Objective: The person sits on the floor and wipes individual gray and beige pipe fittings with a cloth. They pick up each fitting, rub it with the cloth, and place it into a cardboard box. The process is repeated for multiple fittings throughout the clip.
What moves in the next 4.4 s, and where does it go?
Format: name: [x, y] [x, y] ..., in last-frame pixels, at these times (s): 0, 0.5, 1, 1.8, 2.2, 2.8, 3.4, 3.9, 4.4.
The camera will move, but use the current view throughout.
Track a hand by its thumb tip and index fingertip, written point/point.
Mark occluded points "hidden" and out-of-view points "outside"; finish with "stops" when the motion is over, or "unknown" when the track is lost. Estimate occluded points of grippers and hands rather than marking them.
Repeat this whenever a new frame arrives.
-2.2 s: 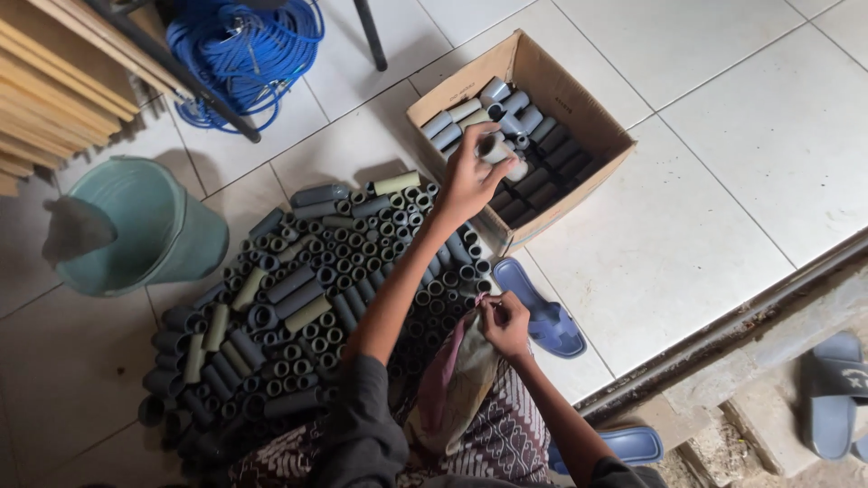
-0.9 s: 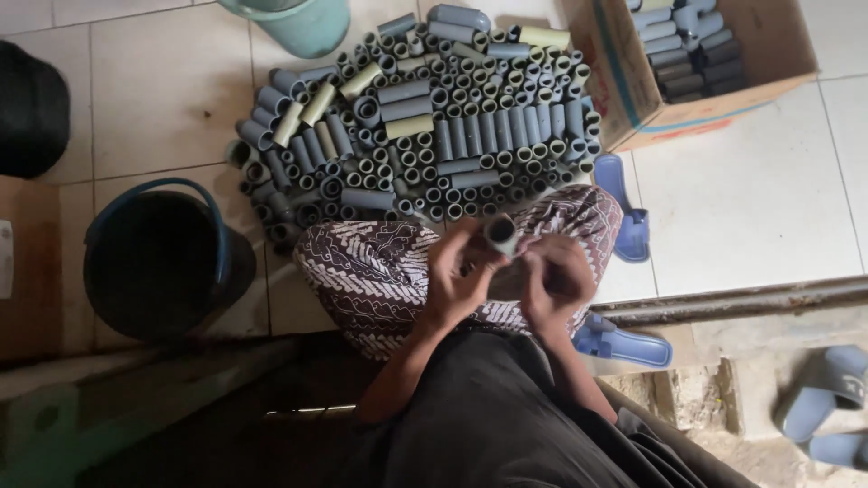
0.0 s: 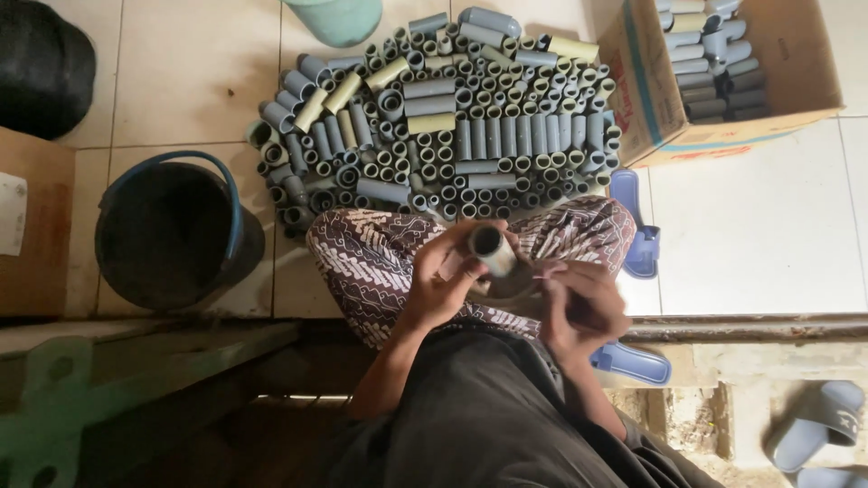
light gray straight pipe fitting: [492, 251] [485, 262] [498, 259] [497, 241] [492, 232] [482, 249] [433, 254] [457, 250] [460, 255]
beige and pink cloth: [515, 281] [523, 302] [514, 305] [507, 301] [504, 289] [492, 296] [439, 308] [480, 285] [467, 288]
left hand: [488, 262]/[499, 225] [473, 261]/[479, 223] [518, 281]/[507, 234] [499, 258]/[484, 210] [503, 255]/[475, 205] [482, 267]/[471, 236] [430, 268]/[422, 241] [465, 265]/[453, 232] [457, 268]/[460, 239]
right hand: [545, 277]/[549, 276] [538, 289]/[538, 280] [528, 268]/[524, 262] [518, 249]/[515, 252] [515, 237]/[512, 237] [499, 244]/[496, 245] [446, 274]/[445, 280] [501, 242]/[502, 244] [479, 265]/[468, 257]

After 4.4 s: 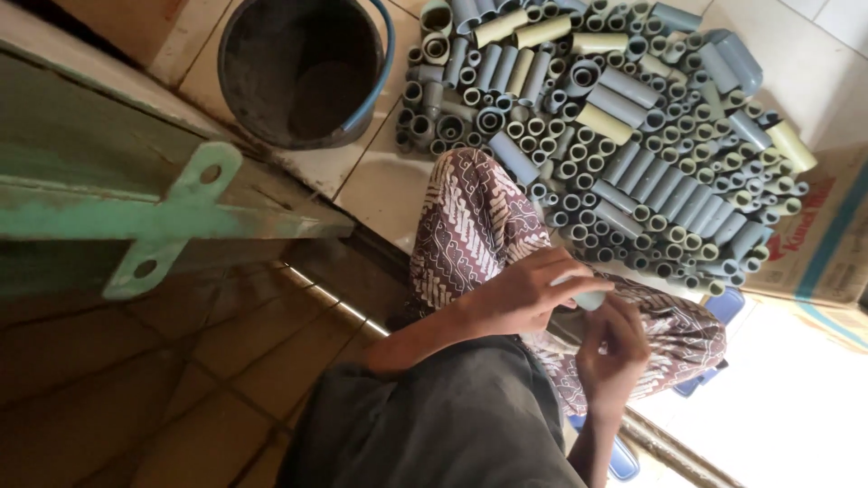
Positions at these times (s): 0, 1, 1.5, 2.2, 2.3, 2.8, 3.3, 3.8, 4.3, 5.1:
light gray straight pipe fitting: [586, 294] [551, 272] [546, 239] [420, 6] [419, 9] [408, 25] [411, 43] hidden hidden hidden
beige and pink cloth: [567, 325] [542, 310] [534, 283] [520, 268] [518, 265] [524, 264] [523, 266] [523, 262] [563, 271] [642, 313]
left hand: [565, 298]/[607, 285] [565, 294]/[564, 248] [549, 254]/[562, 225] [421, 19]/outside [418, 29]/outside [411, 38]/[409, 18] [410, 35]/[416, 45] [445, 25]/[431, 38] [456, 1]/[447, 1] [779, 184]/[808, 178]
right hand: [594, 313]/[590, 299] [564, 264]/[564, 254] [548, 241]/[540, 237] [528, 228]/[518, 231] [527, 229]/[518, 229] [538, 229]/[528, 230] [537, 226]/[528, 228] [541, 229]/[531, 229] [591, 253]/[589, 250] [747, 323]/[733, 330]

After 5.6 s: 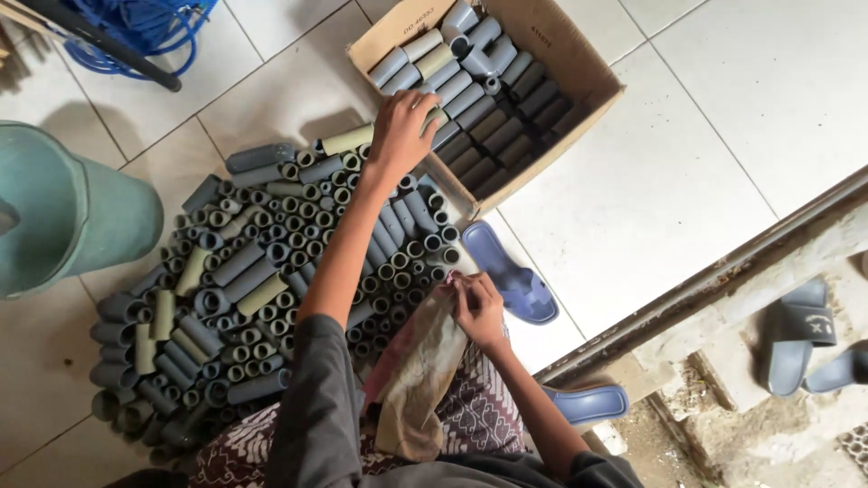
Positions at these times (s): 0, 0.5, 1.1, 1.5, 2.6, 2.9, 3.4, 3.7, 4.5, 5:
gray elbow pipe fitting: [460, 19] [472, 13] outside [417, 197] outside outside outside outside outside outside
beige and pink cloth: [414, 373] [433, 338] [428, 350] [418, 384] outside outside outside outside outside outside
left hand: [436, 121]/[441, 102] [453, 50]/[469, 38] [461, 39]/[477, 7] [425, 198]/[418, 163] outside/[277, 475] outside outside outside outside outside
right hand: [454, 280]/[457, 292] [463, 274]/[457, 269] [458, 277]/[451, 271] [459, 287]/[460, 292] outside outside outside outside outside outside

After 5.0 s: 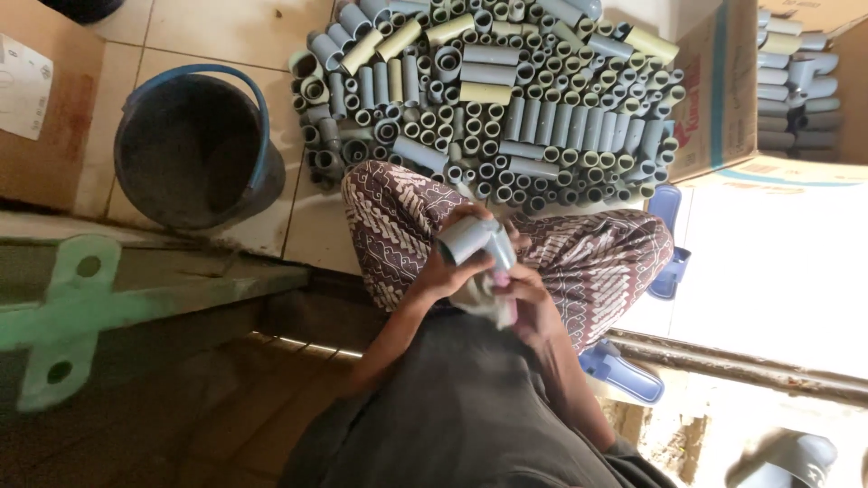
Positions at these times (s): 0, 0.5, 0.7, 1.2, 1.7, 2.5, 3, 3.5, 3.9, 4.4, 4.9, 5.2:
gray elbow pipe fitting: [477, 240] [485, 226] [488, 226] [493, 226] [470, 227] [492, 233] [535, 235] [533, 229] [520, 214] [521, 206] [514, 220] [513, 207]
beige and pink cloth: [486, 297] [489, 306] [485, 304] [491, 301] [452, 305] [505, 269] [542, 272] [535, 266] [539, 252] [525, 248] stops
left hand: [512, 266]/[499, 219] [515, 252]/[462, 196] [512, 260]/[478, 195] [506, 245]/[451, 204] [467, 260]/[468, 198] [504, 260]/[485, 219] [540, 258]/[528, 220] [536, 249]/[527, 217] [530, 229]/[516, 201] [525, 218]/[518, 191] [521, 238]/[514, 208] [499, 224]/[508, 202]
right hand: [497, 293]/[487, 266] [504, 278]/[500, 245] [504, 292]/[494, 254] [512, 282]/[507, 252] [464, 295]/[457, 267] [505, 249]/[511, 237] [549, 252]/[548, 251] [545, 255]/[544, 259] [567, 241]/[569, 233] [530, 206]/[534, 214] [535, 210]/[531, 212] [519, 212]/[519, 215]

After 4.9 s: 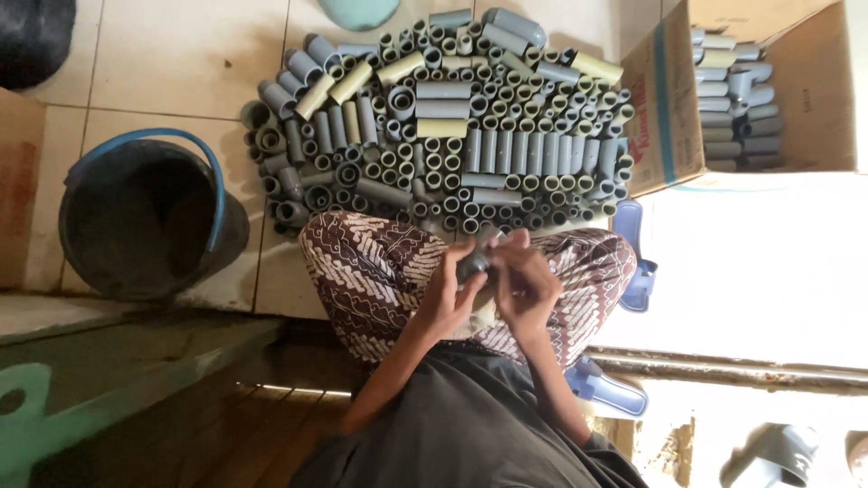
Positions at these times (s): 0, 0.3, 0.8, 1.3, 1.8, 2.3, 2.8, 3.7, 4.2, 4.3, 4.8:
gray elbow pipe fitting: [476, 259] [473, 248] [478, 242] [479, 250] [487, 261] [496, 277] [491, 265] [454, 291] [443, 303] [443, 305] [424, 289]
beige and pink cloth: [483, 305] [482, 302] [493, 287] [482, 309] [498, 315] [508, 321] [495, 324] [475, 334] [448, 344] [449, 343] [440, 328]
left hand: [485, 277]/[474, 247] [460, 267]/[467, 242] [477, 279]/[479, 253] [481, 274]/[472, 237] [491, 292]/[489, 266] [503, 310]/[474, 267] [486, 285]/[468, 242] [465, 303]/[446, 259] [441, 310]/[440, 289] [442, 313]/[438, 289] [417, 285]/[421, 273]
right hand: [491, 257]/[488, 259] [474, 260]/[475, 263] [496, 258]/[496, 258] [491, 282]/[492, 284] [513, 270]/[512, 271] [519, 292]/[521, 297] [516, 287]/[520, 290] [489, 311]/[481, 312] [455, 324]/[472, 307] [458, 325]/[479, 301] [449, 304]/[469, 293]

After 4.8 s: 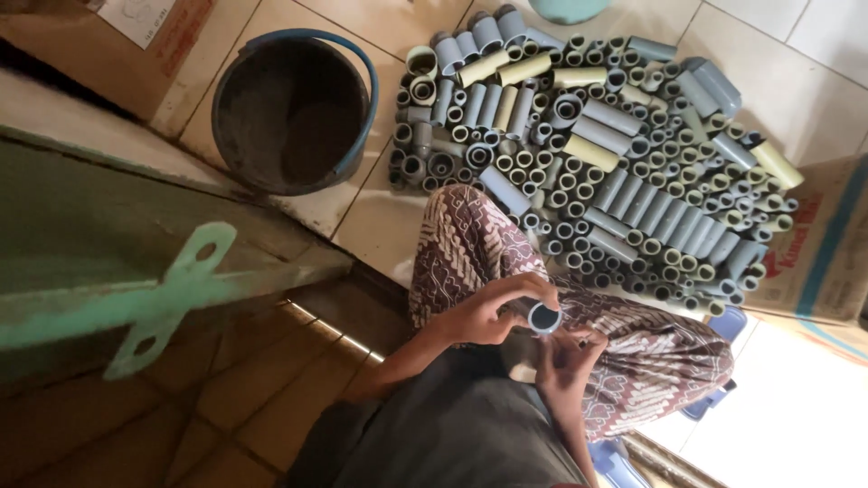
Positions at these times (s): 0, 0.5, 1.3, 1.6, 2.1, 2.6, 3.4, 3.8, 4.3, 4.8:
gray elbow pipe fitting: [541, 317] [505, 254] [520, 223] [509, 191] [531, 4] [563, 8] [544, 24] [550, 30] [559, 26] [552, 31]
beige and pink cloth: [526, 355] [521, 321] [509, 288] [506, 278] [557, 290] [564, 297] stops
teal plastic bucket: [567, 8] [567, 8] [567, 8] [567, 8] [567, 8] [567, 8] [567, 8] [567, 8] [567, 8] outside
left hand: [530, 308]/[552, 304] [504, 284]/[511, 217] [520, 247]/[515, 211] [511, 206]/[503, 182] [514, 19]/outside [544, 20]/outside [522, 24]/[535, 14] [543, 15]/[528, 14] [566, 21]/[539, 14] [593, 1]/outside
right hand: [544, 337]/[571, 338] [553, 316]/[575, 299] [538, 256]/[564, 240] [518, 275]/[540, 270] [595, 296]/[627, 287] [600, 310]/[628, 300] stops

